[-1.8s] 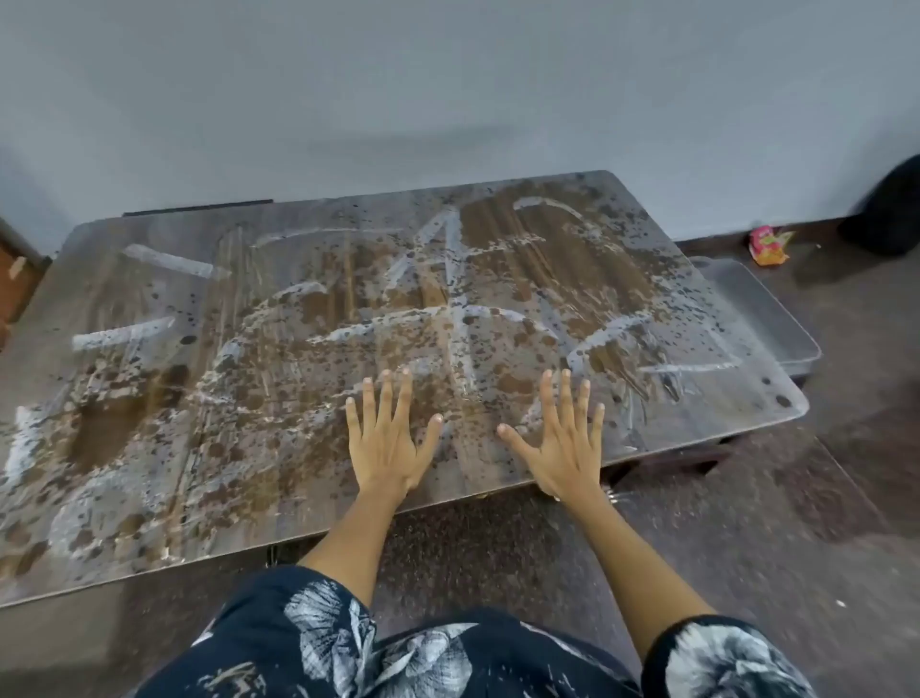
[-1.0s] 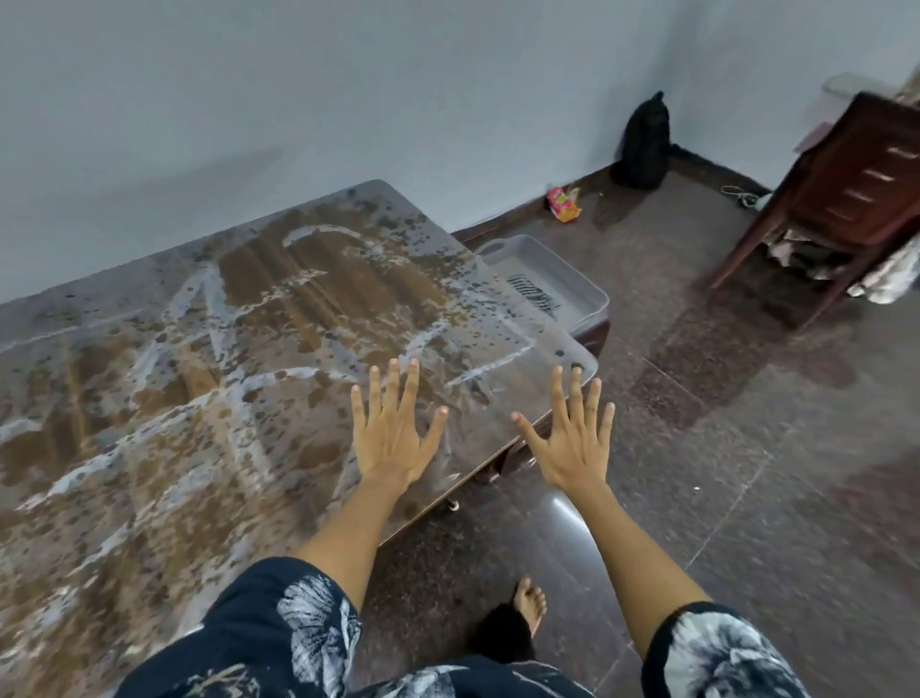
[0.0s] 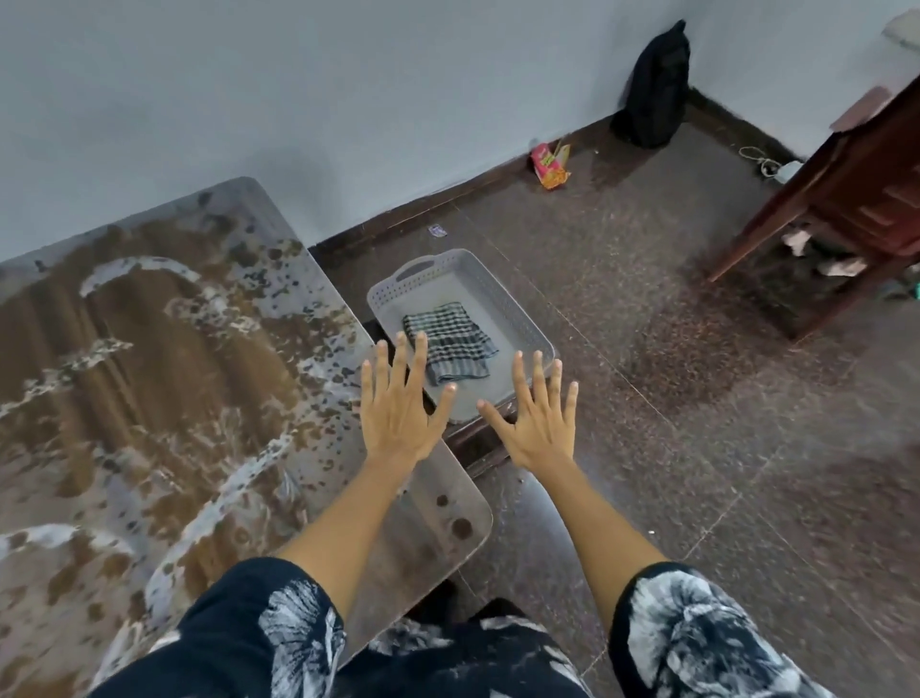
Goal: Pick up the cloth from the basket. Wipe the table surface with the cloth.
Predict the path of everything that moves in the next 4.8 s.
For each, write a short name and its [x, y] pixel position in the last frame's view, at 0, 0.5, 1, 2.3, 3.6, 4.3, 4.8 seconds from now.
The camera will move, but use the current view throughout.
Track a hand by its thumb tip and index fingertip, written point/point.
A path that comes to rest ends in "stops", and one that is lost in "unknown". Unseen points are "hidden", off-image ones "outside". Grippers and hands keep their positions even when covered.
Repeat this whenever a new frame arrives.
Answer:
checkered cloth: [450, 340] [450, 340] [442, 333] [397, 300] outside outside outside
left hand: [451, 382]/[416, 332] [441, 338]/[428, 309] [435, 344]/[412, 331] [376, 285]/[378, 284] outside outside outside
right hand: [482, 402]/[522, 352] [461, 335]/[483, 303] [453, 333]/[471, 313] [407, 270]/[401, 279] outside outside outside

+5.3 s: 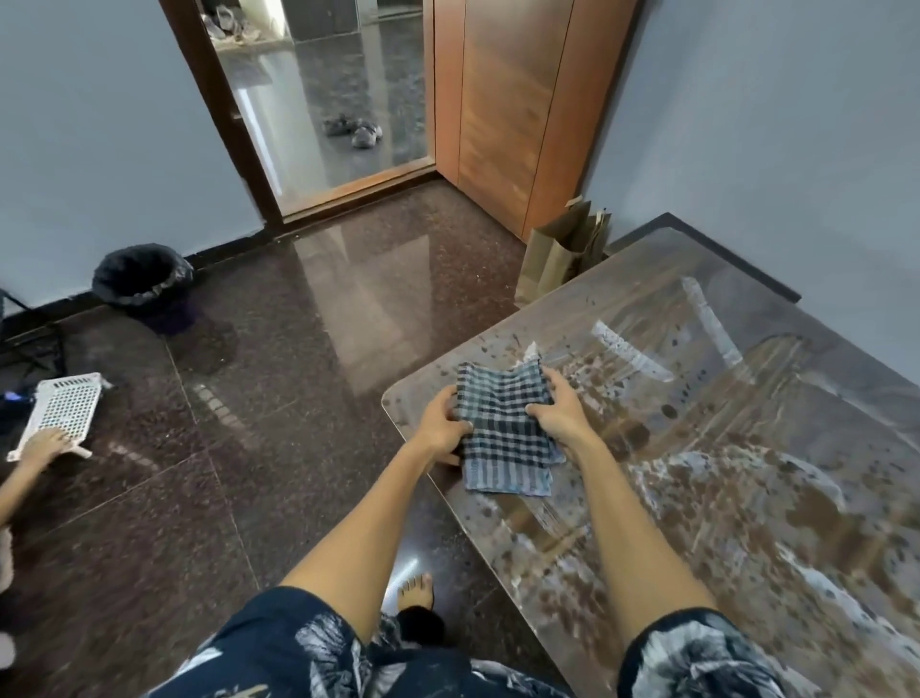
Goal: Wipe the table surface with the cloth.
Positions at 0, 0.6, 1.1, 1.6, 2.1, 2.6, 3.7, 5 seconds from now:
checkered cloth: [506, 426] [464, 398] [464, 399] [450, 393] [439, 388] [442, 385] [469, 388] [506, 428]
left hand: [467, 423]/[465, 388] [405, 377]/[408, 362] [392, 359]/[402, 371] [371, 344]/[395, 373] [346, 336]/[391, 371] [345, 331]/[393, 371] [377, 350]/[399, 371] [444, 373]/[425, 352]
right hand: [528, 402]/[543, 365] [484, 369]/[499, 336] [421, 406]/[426, 386] [413, 402]/[412, 374] [401, 401]/[400, 366] [408, 390]/[407, 372] [422, 394]/[420, 369] [467, 447]/[461, 423]

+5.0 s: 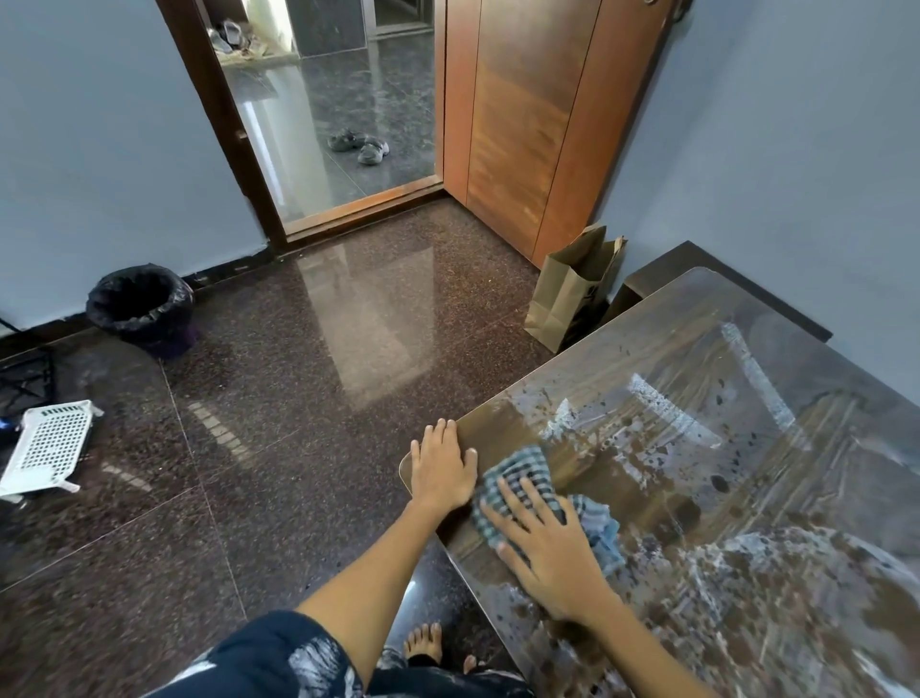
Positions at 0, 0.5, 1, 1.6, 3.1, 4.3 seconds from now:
checkered cloth: [543, 512] [547, 511] [573, 493] [566, 483] [571, 464] [617, 436]
left hand: [471, 442]/[448, 415] [471, 437]/[450, 418] [472, 433]/[454, 415] [473, 433]/[455, 414] [497, 382]/[492, 402] [540, 345]/[542, 376]
right hand: [500, 536]/[490, 502] [509, 511]/[502, 482] [536, 475]/[538, 456] [515, 485]/[519, 451] [545, 477]/[533, 450] [594, 416]/[602, 395]

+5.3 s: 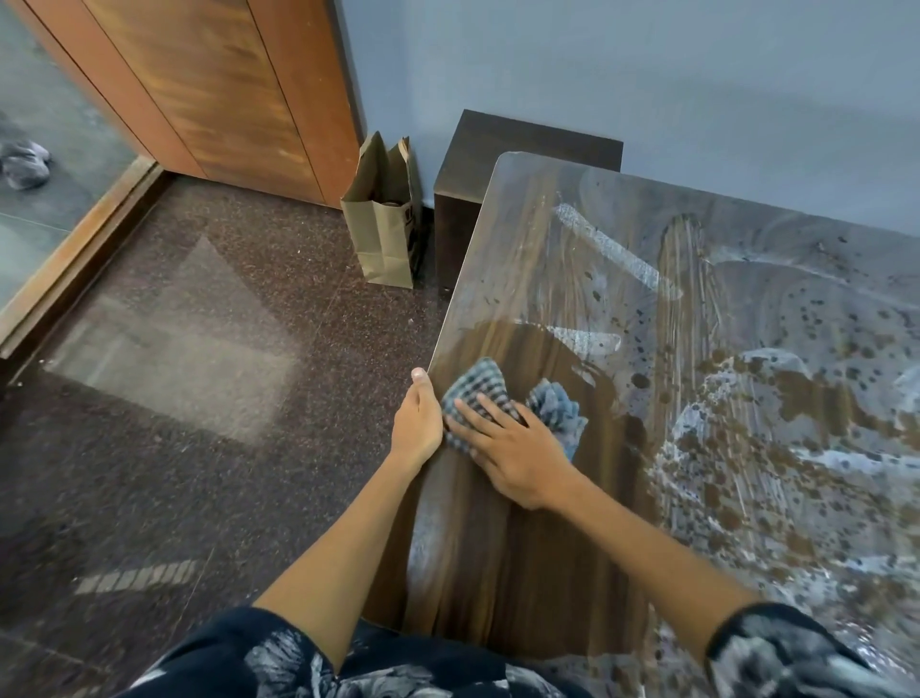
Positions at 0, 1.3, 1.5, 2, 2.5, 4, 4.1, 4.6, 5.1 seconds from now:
checkered cloth: [509, 412] [508, 376] [527, 323] [547, 313] [526, 318] [527, 267] [545, 255] [542, 236] [543, 214]
left hand: [419, 368]/[423, 375] [415, 302]/[453, 335] [413, 316]/[450, 333] [432, 278]/[464, 299] [443, 293]/[449, 298] [505, 254]/[469, 260] [506, 256]/[467, 255] [513, 263]/[467, 238] [525, 266]/[468, 246]
right hand: [471, 448]/[446, 416] [478, 412]/[451, 390] [500, 323]/[486, 297] [524, 313]/[511, 288] [505, 330]/[486, 308] [505, 293]/[483, 269] [526, 261]/[512, 236] [522, 242]/[512, 215] [523, 222]/[515, 195]

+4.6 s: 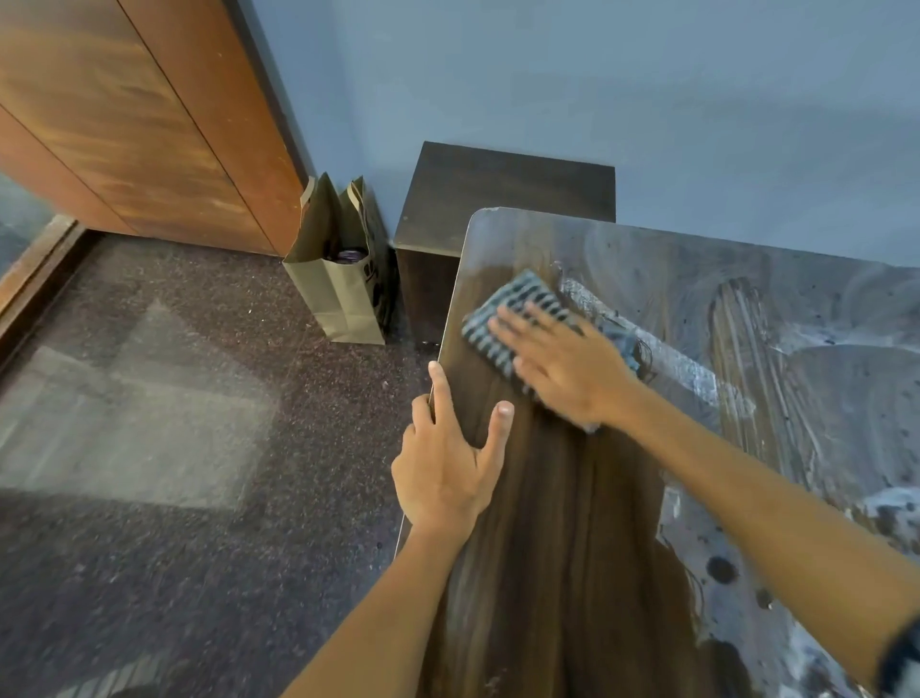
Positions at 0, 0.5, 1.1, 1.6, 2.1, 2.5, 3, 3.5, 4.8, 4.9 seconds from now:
checkered cloth: [543, 340] [540, 303] [564, 265] [566, 298] [590, 317] [601, 271] [641, 266] [654, 286] [596, 363] [578, 427]
left hand: [507, 410]/[433, 356] [525, 406]/[436, 361] [523, 404]/[437, 367] [522, 406]/[437, 366] [524, 406]/[437, 361] [523, 406]/[435, 361] [522, 406]/[435, 364] [523, 403]/[436, 364] [474, 400]/[442, 366] [461, 410]/[444, 366]
right hand: [515, 351]/[496, 310] [513, 317]/[497, 277] [527, 258]/[524, 223] [537, 303]/[523, 265] [563, 331]/[549, 291] [556, 268]/[553, 234] [597, 249]/[596, 219] [617, 270]/[616, 236] [543, 368]/[538, 325] [528, 449]/[511, 397]

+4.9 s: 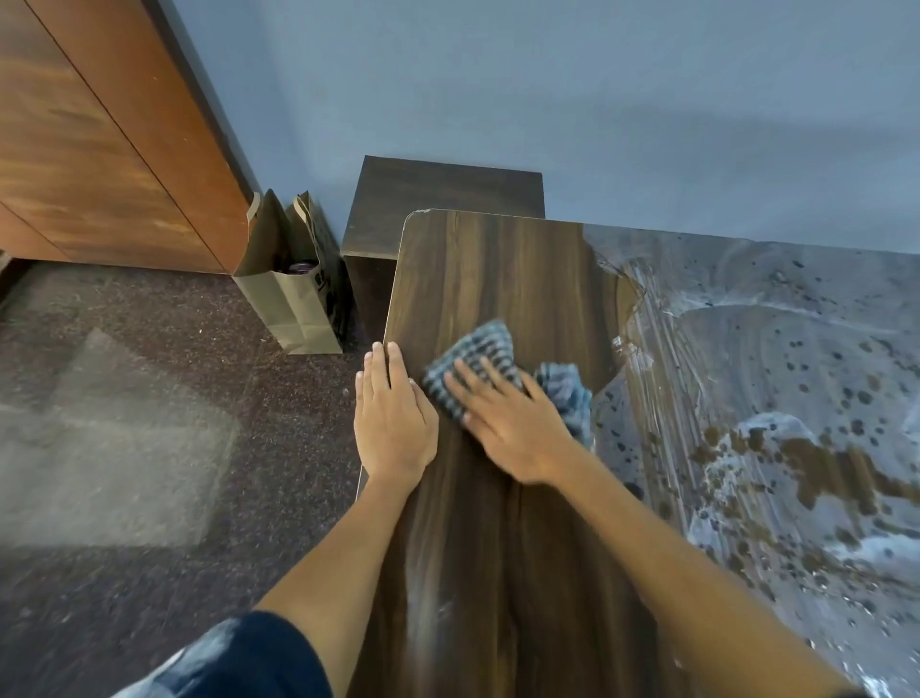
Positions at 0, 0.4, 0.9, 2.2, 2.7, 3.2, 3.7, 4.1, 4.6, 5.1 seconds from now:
checkered cloth: [506, 384] [537, 383] [570, 428] [522, 619] [529, 649] [592, 645] [628, 666] outside outside outside
left hand: [406, 382]/[389, 347] [415, 447]/[418, 406] [407, 525]/[411, 480] [398, 543]/[411, 492] [393, 602]/[398, 544] [389, 651]/[392, 581] [415, 696]/[399, 627] outside/[406, 685] outside outside
right hand: [465, 407]/[448, 366] [485, 384]/[479, 344] [525, 413]/[518, 371] [460, 676]/[436, 601] outside/[450, 634] [528, 651]/[514, 579] [573, 666]/[558, 578] outside outside outside

